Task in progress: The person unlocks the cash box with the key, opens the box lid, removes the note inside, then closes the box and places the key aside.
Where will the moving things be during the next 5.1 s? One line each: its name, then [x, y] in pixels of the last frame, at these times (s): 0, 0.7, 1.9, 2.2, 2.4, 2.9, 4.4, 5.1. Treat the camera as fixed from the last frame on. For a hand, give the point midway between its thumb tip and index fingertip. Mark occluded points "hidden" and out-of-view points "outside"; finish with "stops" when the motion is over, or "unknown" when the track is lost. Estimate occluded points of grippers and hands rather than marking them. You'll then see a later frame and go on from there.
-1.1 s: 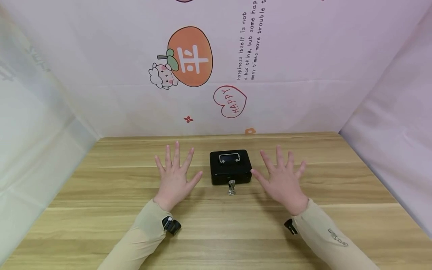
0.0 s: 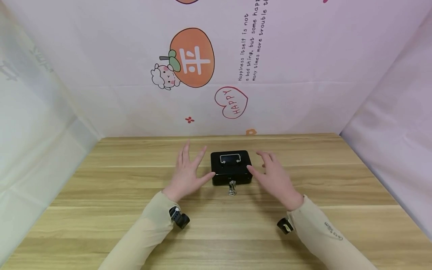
left hand: [215, 160] [227, 167] stops
right hand: [256, 159] [246, 180] [238, 190] [238, 191] [238, 191] [242, 188] [246, 163] [246, 167]

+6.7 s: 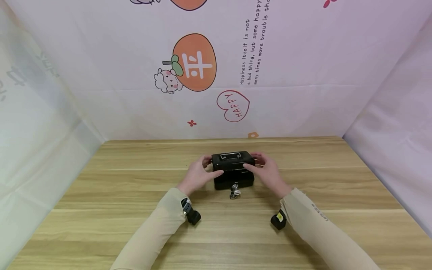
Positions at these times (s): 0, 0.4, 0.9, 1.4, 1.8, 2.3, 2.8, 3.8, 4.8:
black cash box lid: [233, 160] [233, 157] [233, 154] [231, 151] [231, 148] stops
left hand: [222, 163] [221, 159] [214, 156] [213, 159] [213, 157] [214, 156] [215, 156] [219, 160] [219, 167]
right hand: [251, 159] [255, 157] [255, 153] [255, 151] [255, 148] [253, 144] [252, 143] [253, 146] [239, 155]

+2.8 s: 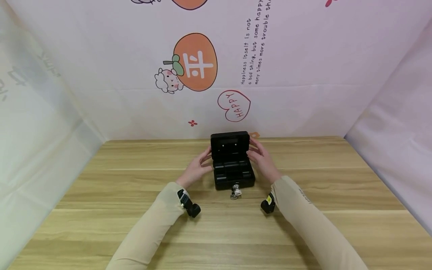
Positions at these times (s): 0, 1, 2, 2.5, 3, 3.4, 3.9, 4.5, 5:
black plastic coin tray: [234, 171] [234, 171] [234, 171] [234, 171] [234, 171] [230, 172] [231, 173] [231, 172] [240, 164]
left hand: [216, 156] [219, 160] [220, 167] [221, 171] stops
right hand: [253, 144] [254, 147] [240, 155] [235, 166] [234, 173] [234, 176] [234, 175] [234, 173] [245, 165]

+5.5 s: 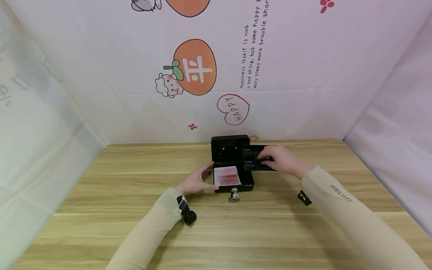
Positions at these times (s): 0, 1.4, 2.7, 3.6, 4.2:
black plastic coin tray: [260, 158] [278, 165] stops
right hand: [265, 162] [282, 168] [276, 156] [245, 159] [239, 168]

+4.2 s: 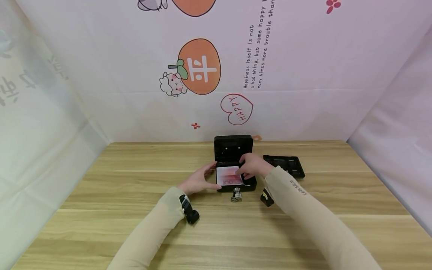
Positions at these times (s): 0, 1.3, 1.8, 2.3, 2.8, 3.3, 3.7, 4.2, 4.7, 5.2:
folded pink 100 banknote: [229, 176] [229, 176] [228, 175] [227, 175] [228, 173] [231, 171] [238, 166] [252, 163] [268, 171] [280, 185]
right hand: [242, 168] [239, 171] [239, 170] [237, 168] [238, 166] [242, 162] [251, 158] [265, 156] [281, 164] [291, 177]

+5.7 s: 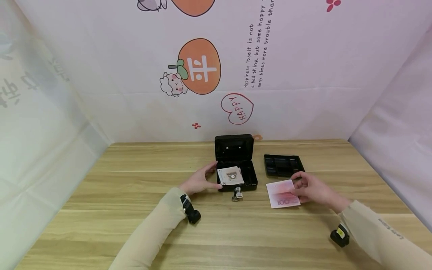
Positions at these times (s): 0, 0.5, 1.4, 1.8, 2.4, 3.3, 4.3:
right hand: [294, 186] [294, 192] [295, 189] [294, 177] [280, 167] [255, 157] [241, 167]

